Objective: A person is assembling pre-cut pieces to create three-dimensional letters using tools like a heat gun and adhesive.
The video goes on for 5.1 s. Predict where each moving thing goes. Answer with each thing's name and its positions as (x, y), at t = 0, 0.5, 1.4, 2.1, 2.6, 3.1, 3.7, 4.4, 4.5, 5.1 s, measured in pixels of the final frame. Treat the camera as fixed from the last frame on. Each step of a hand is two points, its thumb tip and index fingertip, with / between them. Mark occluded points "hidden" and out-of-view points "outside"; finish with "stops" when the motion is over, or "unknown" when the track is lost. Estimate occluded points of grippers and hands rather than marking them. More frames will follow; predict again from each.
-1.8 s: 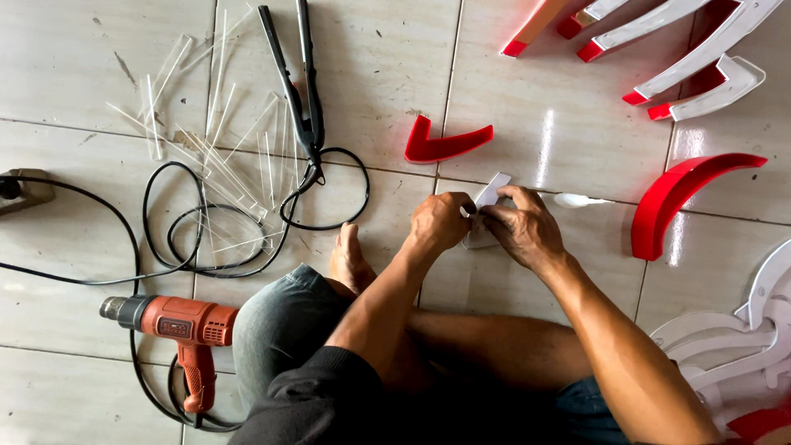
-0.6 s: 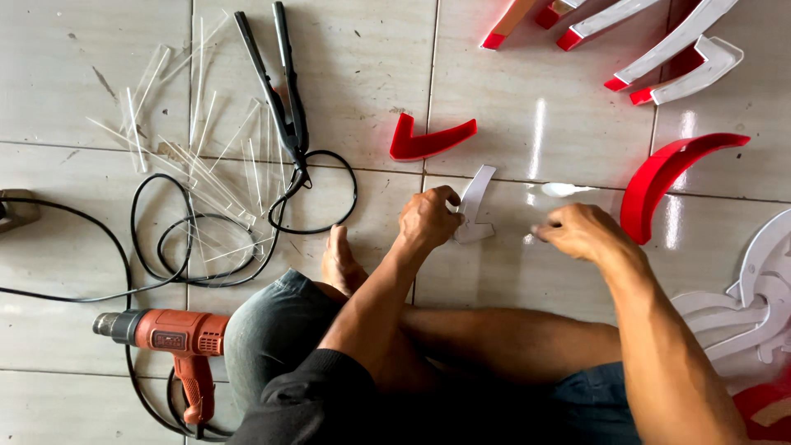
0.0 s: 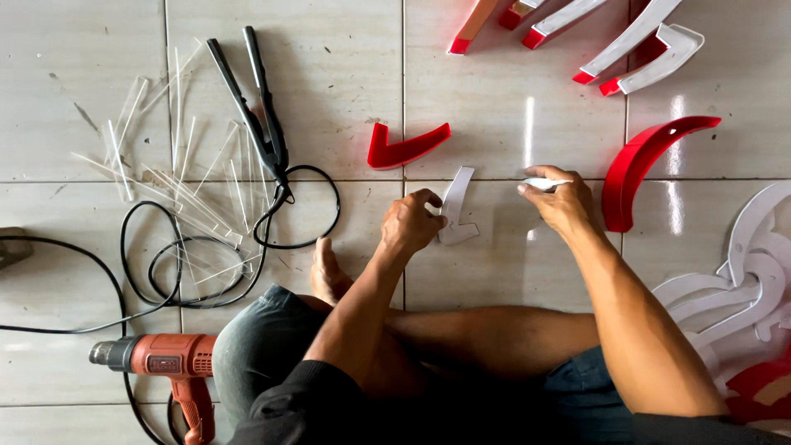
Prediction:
white glue bottle: (543, 184) (489, 245) (476, 259) (487, 243) (485, 224) (519, 185) (562, 164) stops
right hand: (519, 193)/(529, 176) (482, 259)/(493, 252) (468, 262)/(481, 272) (478, 250)/(494, 259) (478, 226)/(485, 234) (519, 191)/(513, 189) (547, 178)/(561, 156) (447, 212)/(463, 186) (442, 211)/(462, 186) (454, 189)/(461, 164)

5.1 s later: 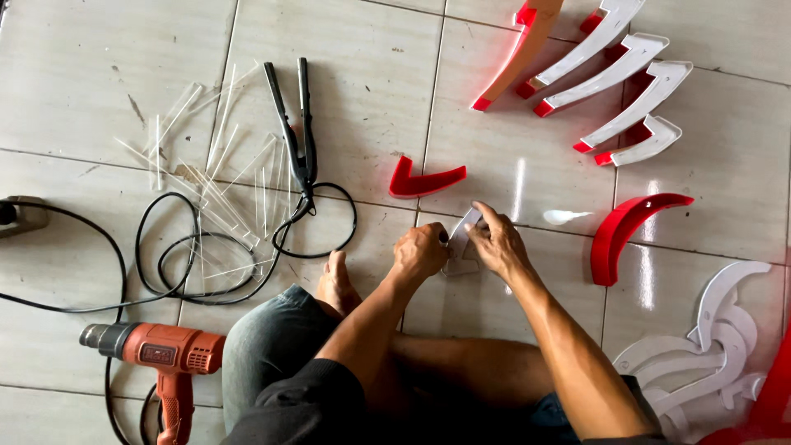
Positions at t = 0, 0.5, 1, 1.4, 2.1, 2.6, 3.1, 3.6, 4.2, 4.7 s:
white check-shaped letter piece: (461, 237) (489, 233) (504, 251) stops
clear acrylic strip: hidden hidden hidden hidden (149, 233) (176, 248) (181, 260) (354, 255) hidden hidden
left hand: (449, 248)/(446, 240) (479, 273)/(472, 263) (168, 278)/(181, 275) (155, 271)/(169, 247) (139, 254)/(154, 249) (160, 263)/(167, 243) (167, 269)/(174, 267) (314, 255)/(325, 248) (384, 259)/(385, 262) (381, 247)/(382, 252)
right hand: (466, 225)/(474, 204) (479, 254)/(475, 230) (422, 336)/(413, 294) (409, 324)/(414, 293) (409, 328)/(411, 299) (406, 328)/(410, 298) (414, 327)/(413, 298) (418, 328)/(415, 307) (522, 284)/(517, 275) (588, 336)/(596, 317)

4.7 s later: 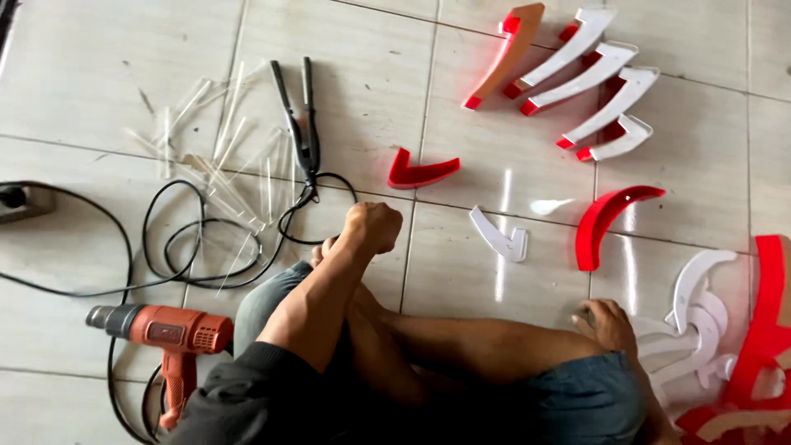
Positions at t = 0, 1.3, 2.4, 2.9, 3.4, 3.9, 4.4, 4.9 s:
red check-shaped letter piece: (415, 176) (405, 189) (383, 179) stops
orange heat gun: (171, 329) (171, 329) (171, 329) (174, 320) (256, 202) (400, 196) (435, 206) (436, 200)
left hand: (381, 234)/(382, 239) (385, 204)/(385, 207) (167, 330)/(116, 307) (205, 375)/(162, 359) (254, 276)/(221, 241) (366, 244)/(347, 230) (410, 243)/(386, 236) (416, 237)/(392, 232)
right hand: (574, 322)/(581, 304) (457, 294)/(452, 269) (430, 298)/(417, 261) (425, 301)/(415, 263) (420, 268)/(417, 227) (457, 224)/(454, 179) (487, 252)/(482, 211) (432, 322)/(424, 304)

